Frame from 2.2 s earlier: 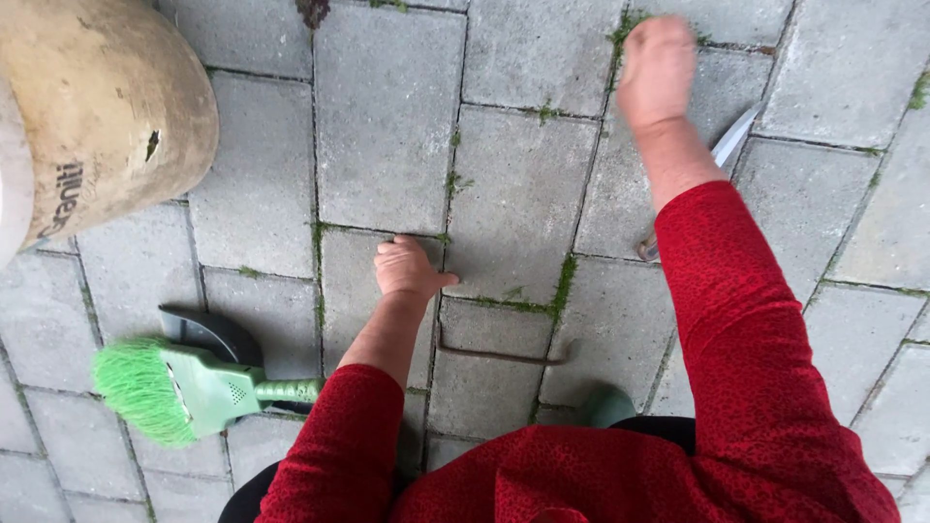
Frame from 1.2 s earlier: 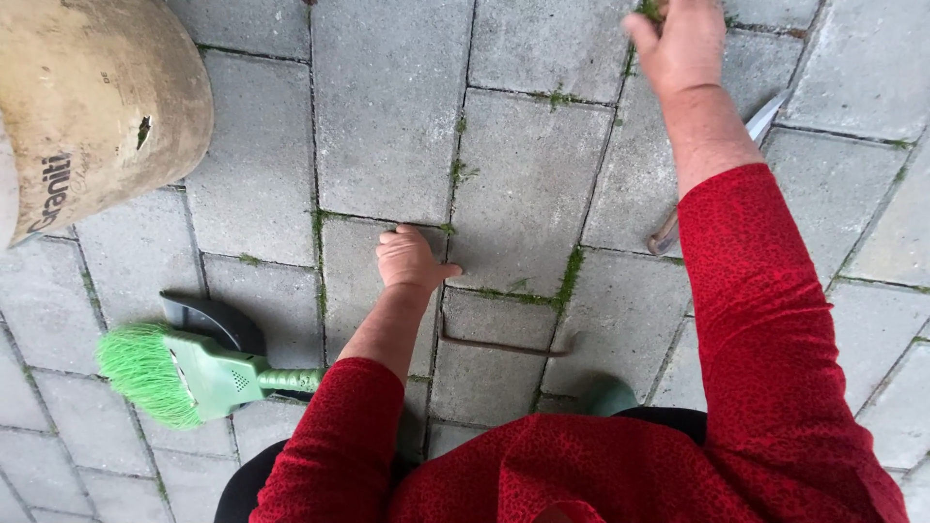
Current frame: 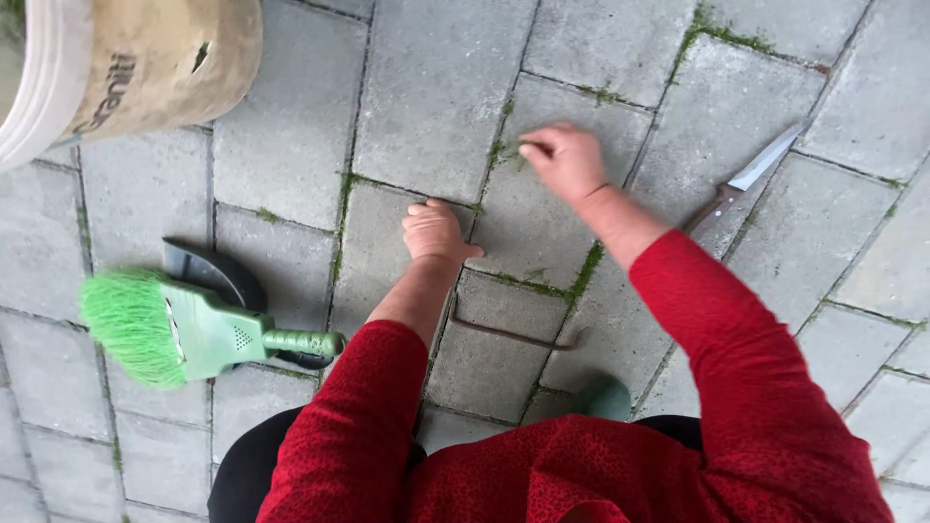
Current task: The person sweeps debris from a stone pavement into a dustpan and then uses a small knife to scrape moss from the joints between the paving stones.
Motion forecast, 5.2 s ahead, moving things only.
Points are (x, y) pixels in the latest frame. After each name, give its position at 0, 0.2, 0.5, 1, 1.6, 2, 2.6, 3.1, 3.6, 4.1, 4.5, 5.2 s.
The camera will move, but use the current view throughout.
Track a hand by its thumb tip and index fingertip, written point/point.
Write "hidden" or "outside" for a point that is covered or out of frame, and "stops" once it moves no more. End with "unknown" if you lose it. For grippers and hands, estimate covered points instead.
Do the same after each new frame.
small tuft of green moss: (504, 151) (501, 151) (498, 145) (506, 131) (517, 110) (516, 104) (529, 120) (490, 197) (505, 197) (516, 131) (491, 118) hidden
left hand: (483, 257)/(433, 216) (488, 252)/(437, 210) (494, 249)/(442, 211) (491, 246)/(444, 211) (494, 250)/(442, 209) (493, 249)/(441, 209) (493, 248)/(439, 207) (485, 239)/(443, 202) (454, 208)/(441, 194) (449, 221)/(414, 182) (450, 222)/(417, 185) (441, 224)/(409, 189)
right hand: (521, 152)/(521, 139) (495, 159)/(499, 135) (505, 152)/(512, 147) (513, 146)/(521, 143) (509, 109)/(513, 92) (519, 110)/(520, 99) (540, 127)/(521, 124) (490, 198)/(491, 192) (494, 191)/(499, 191) (522, 139)/(520, 109) (484, 101)/(484, 99) (513, 151)/(512, 146)

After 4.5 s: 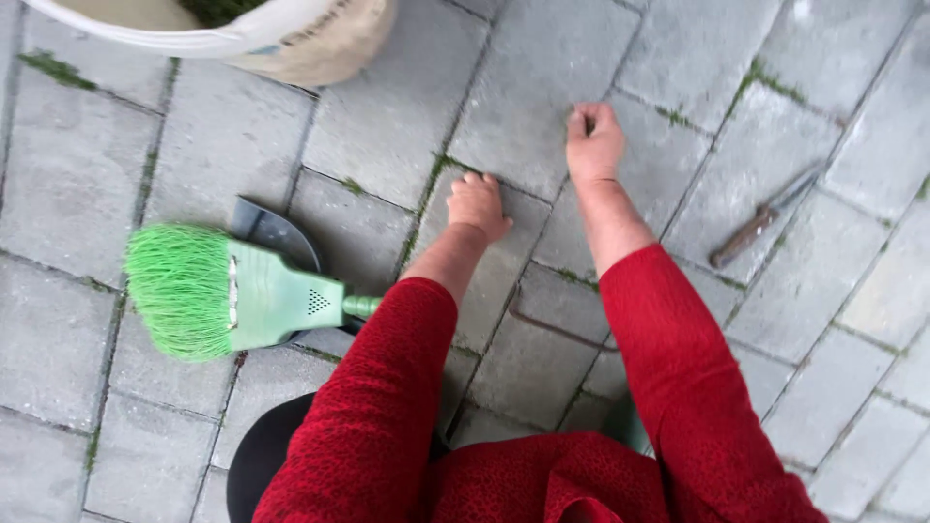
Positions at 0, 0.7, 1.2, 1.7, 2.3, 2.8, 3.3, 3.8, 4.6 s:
knife with wooden handle: (767, 214) (767, 214) (767, 214) (767, 214) (760, 221) (680, 306) (643, 329) (618, 322) (613, 334)
left hand: (512, 224)/(486, 186) (502, 225)/(476, 189) (500, 227)/(469, 188) (496, 229)/(465, 191) (499, 226)/(468, 186) (568, 226)/(559, 210) (568, 219)/(558, 204) (570, 232)/(560, 195) (576, 239)/(562, 204)
right hand: (578, 112)/(577, 111) (599, 157)/(599, 153) (667, 127)/(672, 122) (678, 114)/(679, 115) (732, 215)/(785, 213) (655, 295)/(670, 306) (636, 318)/(641, 325) (615, 309)/(615, 307) (604, 325)/(617, 325)

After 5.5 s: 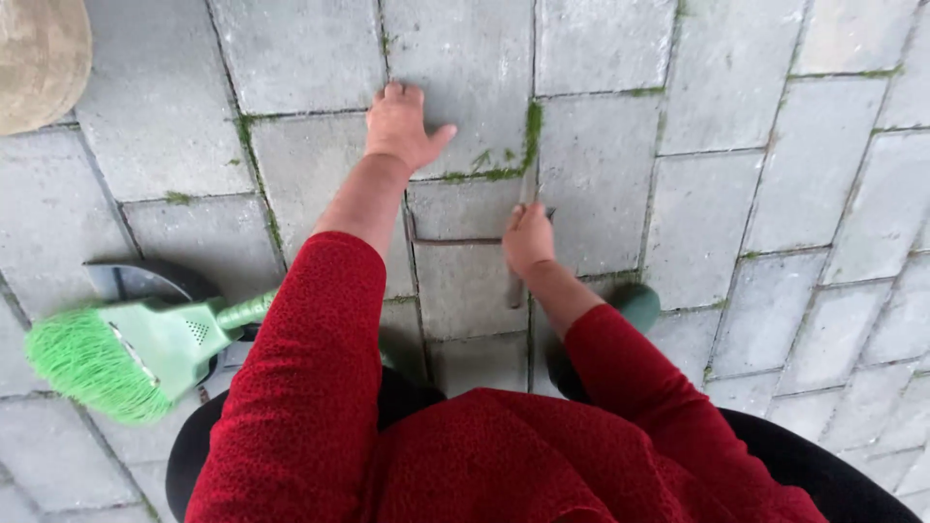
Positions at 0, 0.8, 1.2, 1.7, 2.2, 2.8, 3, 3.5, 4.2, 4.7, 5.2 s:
knife with wooden handle: (523, 225) (563, 212) (580, 180) (579, 186) (562, 201) (546, 178) (537, 172) (538, 181) (582, 163) (575, 190) (566, 202)
left hand: (453, 128)/(415, 90) (442, 133)/(419, 127) (441, 137)/(418, 127) (445, 140)/(415, 111) (443, 134)/(417, 121) (442, 135)/(417, 123) (442, 136)/(417, 120) (445, 136)/(420, 112) (443, 136)/(415, 113) (443, 133)/(418, 119) (445, 133)/(421, 119)
right hand: (521, 217)/(518, 214) (552, 213)/(543, 195) (564, 184)/(554, 170) (563, 192)/(552, 175) (557, 194)/(549, 178) (509, 178)/(525, 182) (494, 178)/(516, 173) (489, 185)/(514, 194) (531, 176)/(556, 177) (553, 170)/(563, 185) (560, 193)/(561, 187)

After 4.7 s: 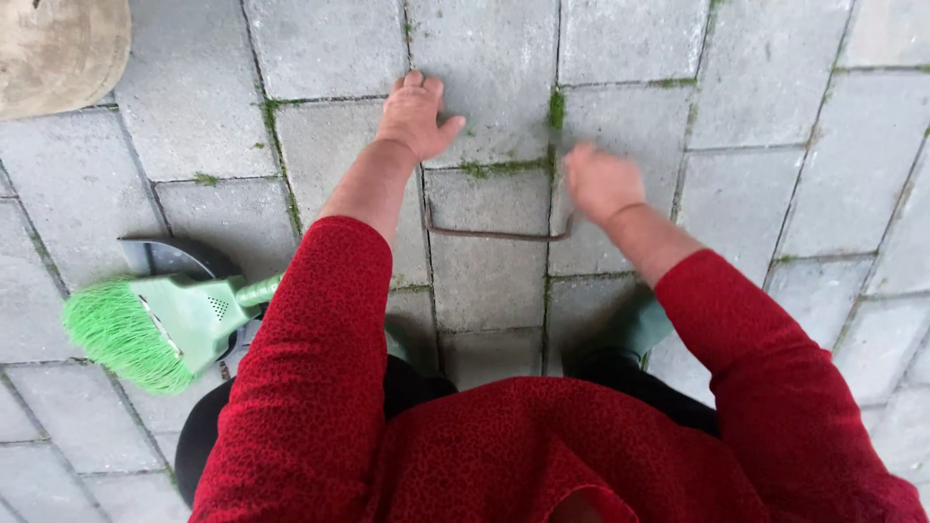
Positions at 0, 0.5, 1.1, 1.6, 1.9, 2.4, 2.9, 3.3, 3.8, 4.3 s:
knife with wooden handle: (596, 182) (587, 195) (567, 197) (579, 183) (578, 186) (577, 182) (574, 181) (552, 229) (532, 242) (512, 239)
left hand: (463, 121)/(438, 106) (465, 121)/(441, 107) (467, 119)/(441, 100) (466, 122)/(442, 112) (471, 123)/(444, 95) (472, 123)/(445, 95) (470, 119)/(442, 88) (469, 115)/(443, 81) (470, 114)/(443, 85) (468, 114)/(446, 102)
right hand: (573, 161)/(584, 176) (582, 185)/(583, 179) (557, 177)/(564, 183) (570, 161)/(581, 161) (573, 167)/(581, 163) (569, 172)/(575, 162) (560, 161)/(568, 166) (542, 219)/(551, 210) (525, 224)/(527, 223) (499, 221)/(501, 230)

